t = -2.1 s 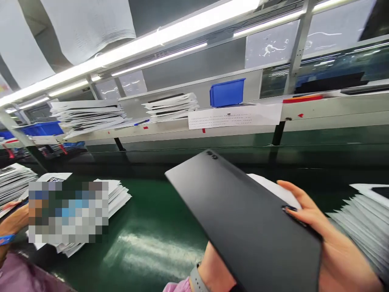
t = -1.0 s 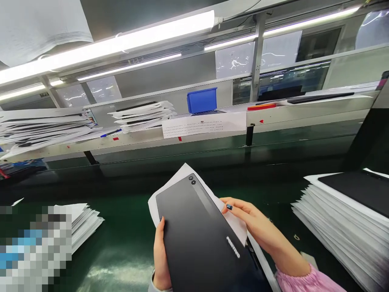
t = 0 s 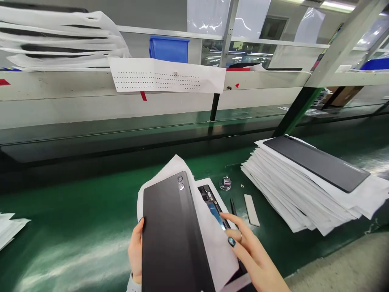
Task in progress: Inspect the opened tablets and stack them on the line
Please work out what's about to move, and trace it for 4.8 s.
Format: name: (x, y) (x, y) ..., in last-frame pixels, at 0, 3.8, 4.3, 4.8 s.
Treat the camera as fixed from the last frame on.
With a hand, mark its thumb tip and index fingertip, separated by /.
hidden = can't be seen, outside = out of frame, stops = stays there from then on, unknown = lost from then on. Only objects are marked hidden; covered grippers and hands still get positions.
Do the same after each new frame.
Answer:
dark gray opened tablet: (174, 242) hidden (200, 256) (197, 251)
white protective sleeve: (198, 231) (197, 258) (193, 264) (195, 260)
left hand: (151, 223)/(155, 215) (154, 210)/(156, 201) (154, 208)/(161, 208) (165, 212)/(166, 212)

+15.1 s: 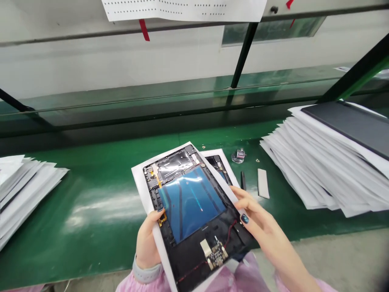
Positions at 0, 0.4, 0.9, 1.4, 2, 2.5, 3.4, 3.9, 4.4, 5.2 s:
dark gray opened tablet: (194, 213) (196, 216) (194, 215) (195, 218) (203, 220) (206, 219) (218, 218) (217, 222) (220, 225) (220, 225)
white protective sleeve: (190, 217) (193, 219) (193, 217) (195, 219) (204, 221) (206, 219) (218, 214) (217, 217) (221, 220) (222, 222)
left hand: (166, 212)/(167, 207) (164, 201)/(177, 199) (156, 197)/(176, 192) (152, 199)/(170, 186) (169, 198)/(185, 197) (168, 196)/(187, 194) (177, 220)/(175, 197) (178, 223)/(176, 201) (178, 223)/(180, 203) (178, 223)/(179, 199)
right hand: (236, 214)/(236, 217) (233, 221)/(235, 233) (242, 217)/(231, 206) (242, 213)/(228, 207) (233, 219)/(219, 201) (239, 222)/(227, 203) (253, 232)/(244, 212) (257, 236)/(247, 217) (261, 247)/(251, 227) (262, 236)/(250, 215)

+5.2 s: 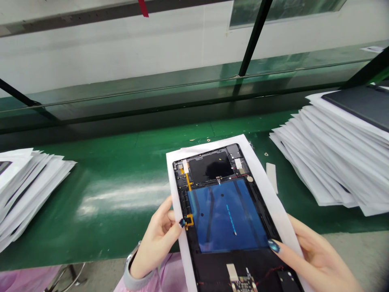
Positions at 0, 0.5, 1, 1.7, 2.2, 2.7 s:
dark gray opened tablet: (226, 221) (225, 223) (223, 223) (216, 213) (217, 195) (218, 190)
white protective sleeve: (229, 217) (226, 216) (223, 218) (217, 210) (218, 196) (220, 192)
left hand: (183, 217)/(183, 193) (178, 226)/(176, 197) (178, 225)/(174, 201) (178, 216)/(174, 196) (183, 186)/(178, 174) (188, 179)/(180, 166)

